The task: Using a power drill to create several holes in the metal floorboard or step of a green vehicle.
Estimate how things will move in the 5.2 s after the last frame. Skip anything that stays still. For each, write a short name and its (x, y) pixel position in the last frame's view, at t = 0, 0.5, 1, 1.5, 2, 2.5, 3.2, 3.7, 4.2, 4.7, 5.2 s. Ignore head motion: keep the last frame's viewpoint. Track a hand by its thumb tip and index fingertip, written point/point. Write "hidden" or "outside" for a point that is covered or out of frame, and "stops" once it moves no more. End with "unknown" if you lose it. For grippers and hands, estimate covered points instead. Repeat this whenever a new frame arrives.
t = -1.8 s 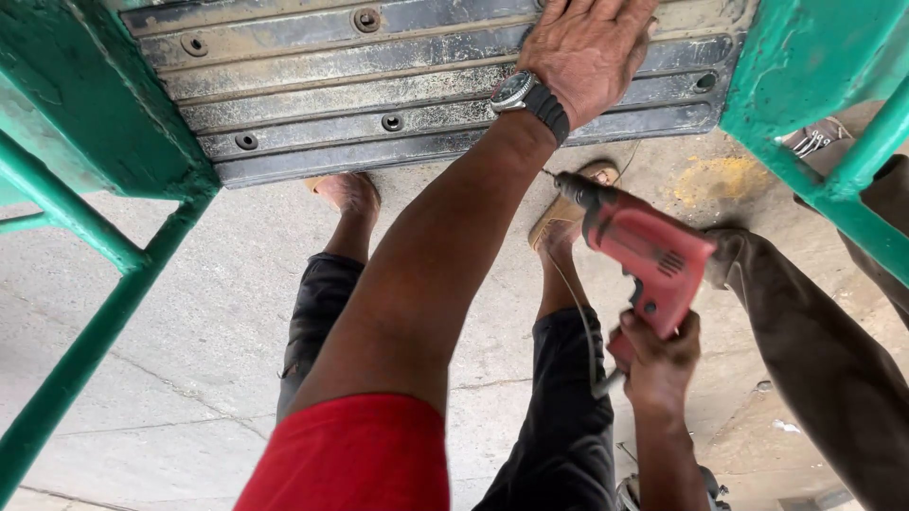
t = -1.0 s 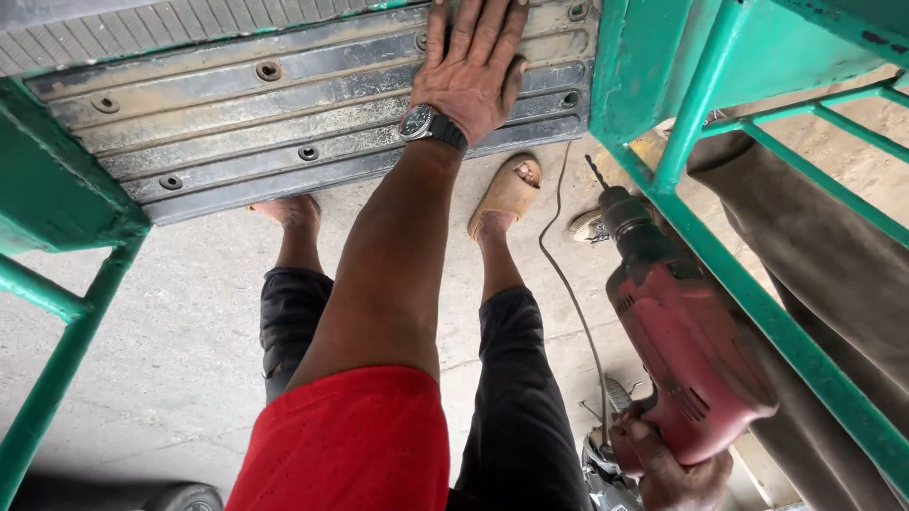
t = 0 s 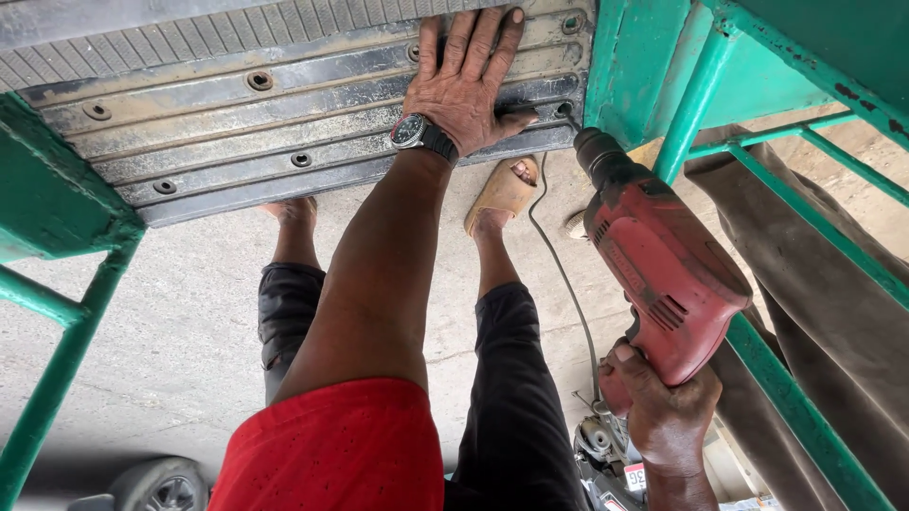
red corded power drill: (656, 253) (651, 241) (656, 241) (646, 236) (618, 237) (622, 241) (628, 238) (611, 235) (617, 229) stops
right hand: (618, 346)/(625, 349) (618, 334)/(632, 351) (626, 330)/(641, 327) (622, 329)/(642, 337) (598, 330)/(627, 341) (598, 336)/(629, 369) (613, 321)/(668, 290) (591, 313)/(677, 276) (598, 304)/(688, 257) (609, 303)/(693, 247) (606, 308)/(689, 248)

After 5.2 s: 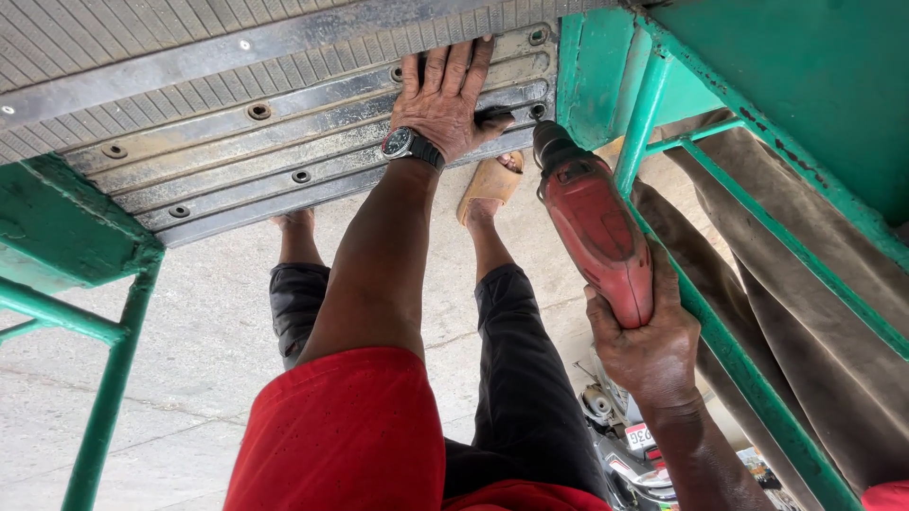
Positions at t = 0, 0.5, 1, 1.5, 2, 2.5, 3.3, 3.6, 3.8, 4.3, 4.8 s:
red corded power drill: (594, 224) (593, 225) (592, 225) (594, 223) (577, 229) (627, 247) (640, 174) (638, 174) (635, 167) (632, 153) (644, 144)
right hand: (589, 296)/(655, 241) (588, 297)/(652, 241) (586, 297)/(650, 240) (589, 296)/(654, 243) (574, 294)/(632, 237) (611, 327)/(662, 308) (620, 263)/(674, 220) (623, 257)/(682, 207) (625, 262)/(709, 188) (625, 238)/(704, 163) (627, 226)/(695, 167)

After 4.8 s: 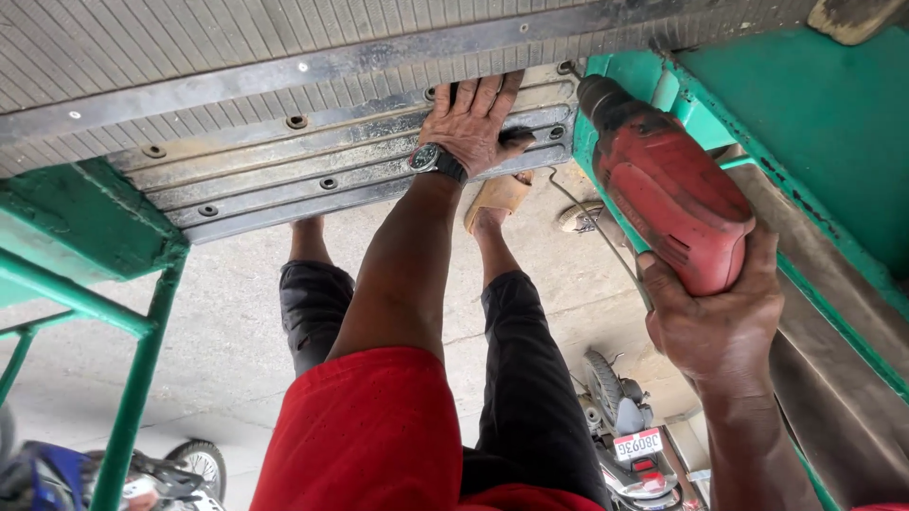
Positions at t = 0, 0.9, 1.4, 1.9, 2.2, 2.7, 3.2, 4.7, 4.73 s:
red corded power drill: (665, 185) (665, 192) (673, 194) (670, 192) (668, 196) (666, 197) (659, 198) (679, 222) (683, 240)
right hand: (646, 257)/(710, 208) (647, 269)/(723, 212) (651, 272)/(728, 211) (652, 270)/(720, 210) (650, 271)/(709, 221) (646, 270)/(704, 225) (643, 271)/(710, 214) (656, 304)/(724, 272) (662, 319)/(729, 286)

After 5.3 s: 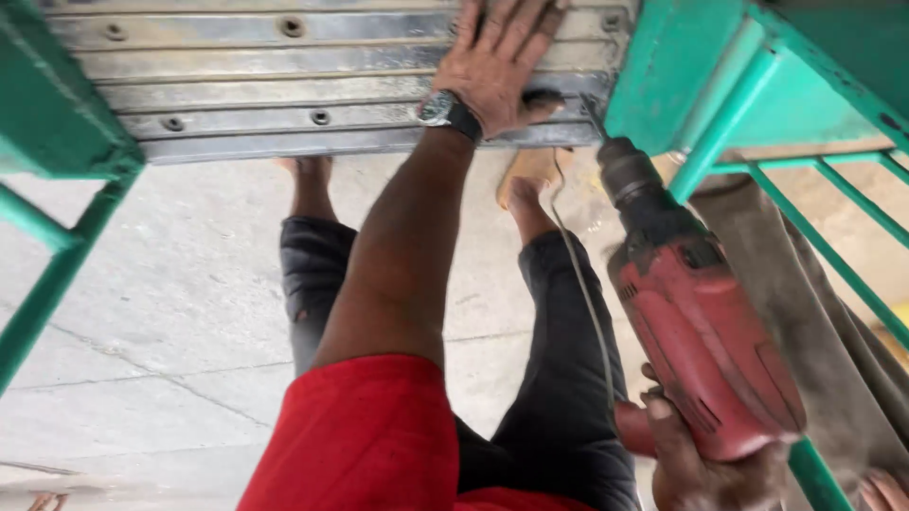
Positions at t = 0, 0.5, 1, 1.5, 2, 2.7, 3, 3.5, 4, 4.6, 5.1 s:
red corded power drill: (696, 319) (559, 312) (404, 303) (306, 338) (184, 317) (139, 261) (142, 254) (133, 243) (164, 235) (171, 229) (154, 257)
left hand: (554, 103)/(551, 7) (406, 77)/(362, 23) (238, 169)/(267, 169) (261, 161)/(284, 138) (251, 152)/(285, 134) (259, 137)/(292, 116) (261, 134)/(295, 118) (222, 142)/(266, 135) (225, 133)/(272, 117) (223, 131)/(269, 136) (223, 130)/(271, 135)

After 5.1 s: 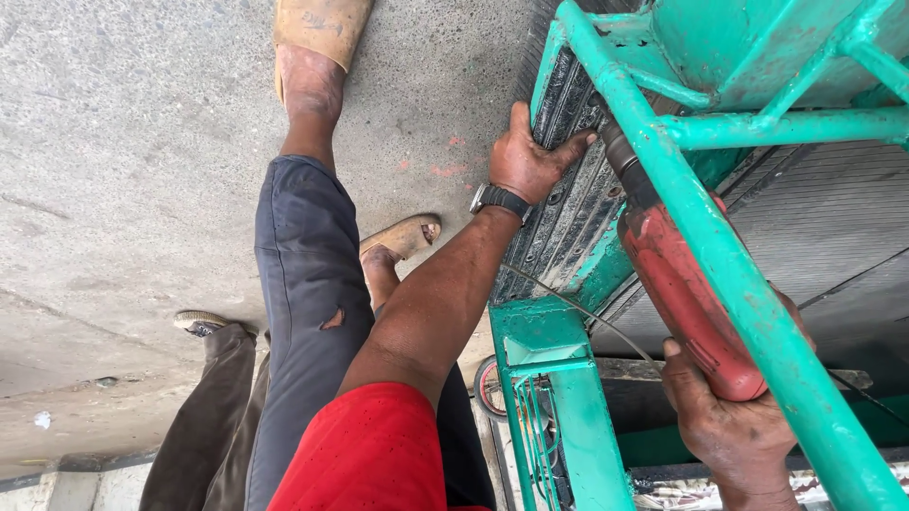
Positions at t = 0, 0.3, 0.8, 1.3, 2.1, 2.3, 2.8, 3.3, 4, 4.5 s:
red corded power drill: (679, 284) (673, 284) (671, 284) (654, 247) (783, 303) (772, 283) (764, 265) (803, 265) (776, 270) (751, 264)
left hand: (590, 138)/(535, 130) (590, 137)/(535, 129) (590, 138)/(534, 131) (582, 140)/(532, 132) (589, 136)/(535, 101) (589, 134)/(540, 101) (588, 135)/(535, 85) (585, 136)/(530, 102) (587, 135)/(530, 109) (585, 134)/(526, 111)
right hand: (671, 346)/(740, 301) (670, 342)/(737, 286) (676, 349)/(769, 289) (648, 337)/(658, 304) (760, 349)/(769, 322) (751, 348)/(769, 310) (748, 342)/(763, 301) (774, 317)/(780, 305) (807, 324)/(854, 289) (770, 311)/(804, 260)

